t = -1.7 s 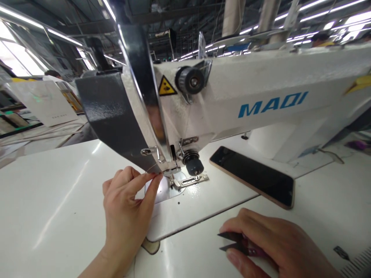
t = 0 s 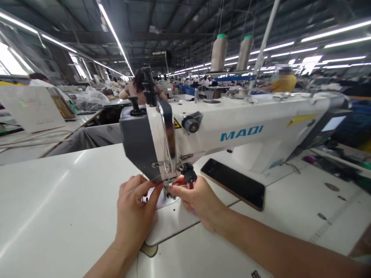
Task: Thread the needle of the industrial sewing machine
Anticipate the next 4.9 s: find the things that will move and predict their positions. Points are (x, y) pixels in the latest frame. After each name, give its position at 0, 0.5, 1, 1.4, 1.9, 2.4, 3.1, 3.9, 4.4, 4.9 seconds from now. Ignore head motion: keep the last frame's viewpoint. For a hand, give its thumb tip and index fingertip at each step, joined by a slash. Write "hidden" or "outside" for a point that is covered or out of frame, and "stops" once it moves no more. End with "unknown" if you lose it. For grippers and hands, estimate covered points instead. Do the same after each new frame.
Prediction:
thread snips with purple handle: (190, 187) (194, 192) (194, 189) (194, 187) (198, 186) (193, 184) hidden hidden hidden (210, 214)
thin beige sewing thread: (162, 183) (163, 200) (189, 212) (166, 192) (165, 191) (164, 191) (165, 191) (162, 190) (156, 185) (145, 188)
left hand: (159, 185)/(160, 191) (163, 203)/(166, 204) (182, 215)/(190, 214) (159, 194)/(164, 201) (158, 195)/(155, 209) (157, 194)/(160, 206) (160, 194)/(161, 205) (159, 189)/(164, 196) (154, 187)/(155, 191) (138, 193)/(146, 191)
right hand: (169, 186)/(176, 185) (172, 199)/(180, 205) unknown

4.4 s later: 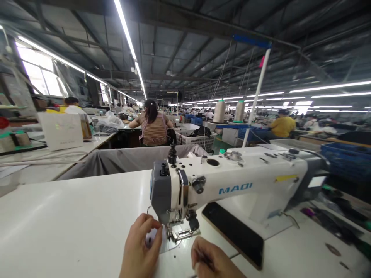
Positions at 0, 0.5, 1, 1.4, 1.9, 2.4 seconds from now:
thread snips with purple handle: hidden (210, 266) (207, 265) (202, 274) (200, 276) (199, 277)
thin beige sewing thread: (162, 225) (155, 229) (165, 227) (168, 239) (172, 232) (174, 231)
left hand: (161, 227)/(161, 231) (150, 233)/(156, 232) (167, 228)/(164, 231) (168, 244)/(165, 250) (172, 226)/(164, 244) (176, 224)/(169, 237)
right hand: (200, 274)/(197, 265) outside/(208, 265) outside/(205, 262) outside/(201, 264) outside/(199, 271) outside/(197, 271)

